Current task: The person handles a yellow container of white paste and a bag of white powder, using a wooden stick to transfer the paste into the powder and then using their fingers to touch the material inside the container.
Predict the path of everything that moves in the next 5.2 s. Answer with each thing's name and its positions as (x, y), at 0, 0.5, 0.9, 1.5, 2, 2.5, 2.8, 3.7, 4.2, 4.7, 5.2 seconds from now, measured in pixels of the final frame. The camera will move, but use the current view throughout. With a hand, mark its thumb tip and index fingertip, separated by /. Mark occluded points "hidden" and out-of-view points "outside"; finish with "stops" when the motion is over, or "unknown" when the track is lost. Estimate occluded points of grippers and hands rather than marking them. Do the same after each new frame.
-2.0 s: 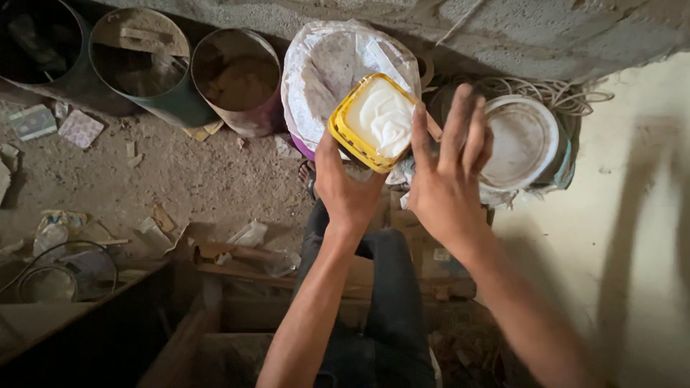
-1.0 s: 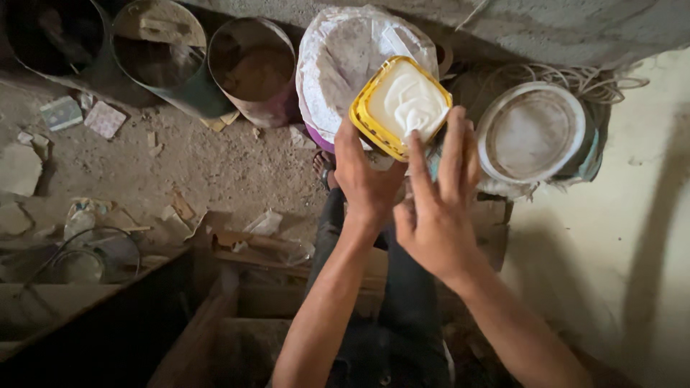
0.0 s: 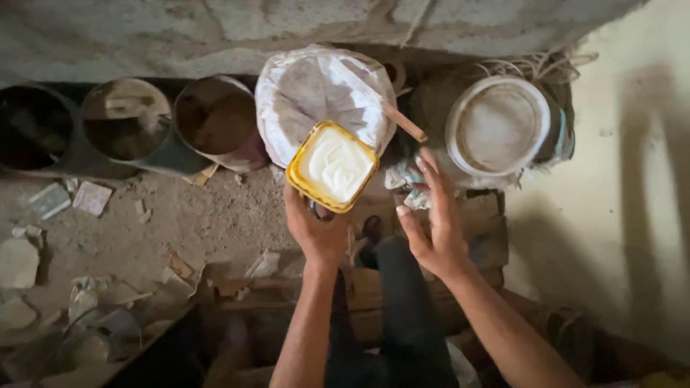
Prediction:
yellow container of white paste: (332, 166) (354, 54) outside outside hidden hidden hidden hidden hidden hidden hidden
wooden stick coated with white paste: (379, 101) (379, 101) (379, 101) (372, 93) (414, 102) (439, 130) (453, 121) (431, 117) (441, 95) (451, 113) (461, 121)
white plastic bag: (323, 99) (323, 99) (323, 99) (323, 99) (323, 99) (323, 99) (331, 98) (328, 109) (327, 108) (342, 87) (346, 100)
left hand: (348, 195)/(295, 167) (372, 83)/(327, 55) outside (319, 61)/(299, 36) (287, 189)/(293, 186) (284, 194)/(303, 189) (295, 144)/(319, 151) (249, 155)/(269, 158) (231, 129)/(261, 135) (354, 130)/(350, 114) (290, 63)/(302, 69)
right hand: (403, 204)/(422, 159) (442, 142)/(460, 118) (459, 118)/(472, 97) (400, 128)/(408, 103) (425, 149)/(433, 135) (421, 185)/(428, 175) (431, 182)/(439, 176) (401, 147)/(400, 143) (403, 143)/(414, 132) (406, 159)/(420, 149) (417, 170)/(432, 157)

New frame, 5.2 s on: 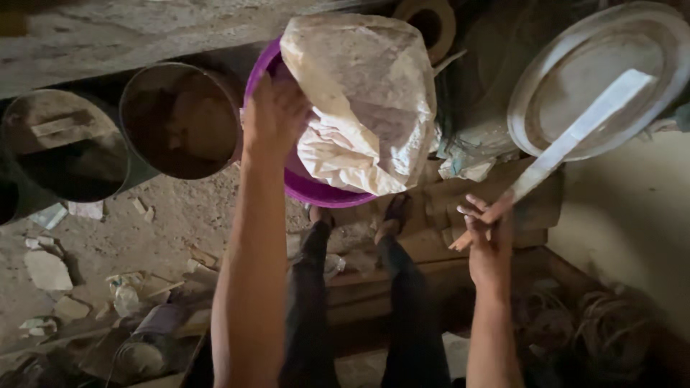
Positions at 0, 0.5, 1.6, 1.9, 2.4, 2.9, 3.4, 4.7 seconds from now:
wooden stick coated with white paste: (555, 156) (500, 139) (514, 156) (538, 177) (536, 164) (408, 175) (399, 150) (326, 112)
white plastic bag: (361, 102) (372, 139) (325, 120) (299, 107) (316, 109) (323, 109) stops
left hand: (262, 72)/(285, 66) (326, 190)/(330, 191) (441, 135)/(442, 132) (415, 154)/(414, 151) (335, 170)/(343, 134) (321, 244)/(330, 222) (285, 278)/(281, 249) (260, 210)/(297, 185)
right hand: (472, 217)/(495, 190) (449, 188)/(457, 166) (472, 204)/(480, 184) (496, 221)/(506, 202) (503, 216)/(508, 197) (439, 240)/(444, 204) (418, 194)/(409, 155) (354, 137)/(366, 92)

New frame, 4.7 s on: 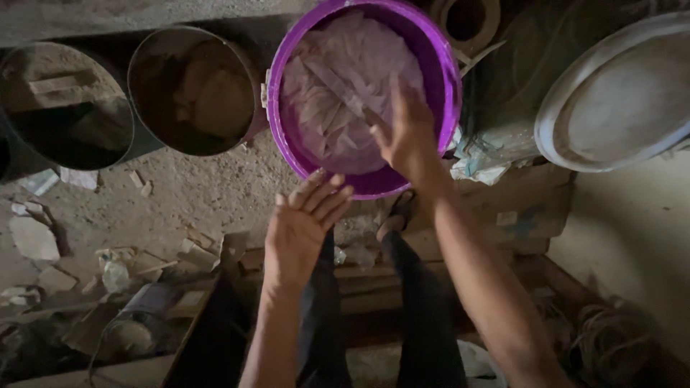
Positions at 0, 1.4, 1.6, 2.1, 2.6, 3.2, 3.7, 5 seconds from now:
wooden stick coated with white paste: (350, 99) (410, 122) (410, 122) hidden hidden hidden hidden hidden
round white bucket lid: (623, 95) (627, 95) (631, 93) (438, 141) (367, 102) (370, 115) stops
left hand: (282, 196)/(321, 173) (491, 169)/(494, 154) (502, 199)/(508, 186) (342, 198)/(300, 181) (293, 136)/(256, 115) (265, 152)/(278, 122) unknown
right hand: (378, 128)/(397, 81) (613, 155)/(594, 145) (624, 171)/(613, 169) (542, 168)/(551, 154) (446, 128)/(477, 96) (516, 160)/(447, 131) unknown

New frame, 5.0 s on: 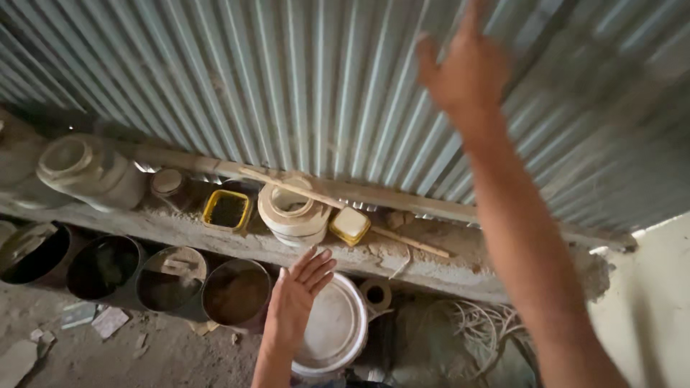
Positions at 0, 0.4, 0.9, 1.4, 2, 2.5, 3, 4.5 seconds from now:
yellow container of white paste: (349, 225) (349, 225) (349, 225) (349, 225) (349, 225) (349, 225) (349, 225) outside
left hand: (283, 271)/(316, 249) (280, 271)/(312, 248) (355, 285)/(363, 269) (259, 283)/(272, 261) (209, 285)/(209, 270) (180, 304)/(218, 272) (242, 297)/(250, 301) outside
right hand: (426, 57)/(475, 17) (448, 71)/(476, 26) (367, 227)/(347, 216) (305, 315)/(295, 311) (228, 302)/(219, 282) (248, 302)/(228, 284) (333, 283)/(358, 255) outside

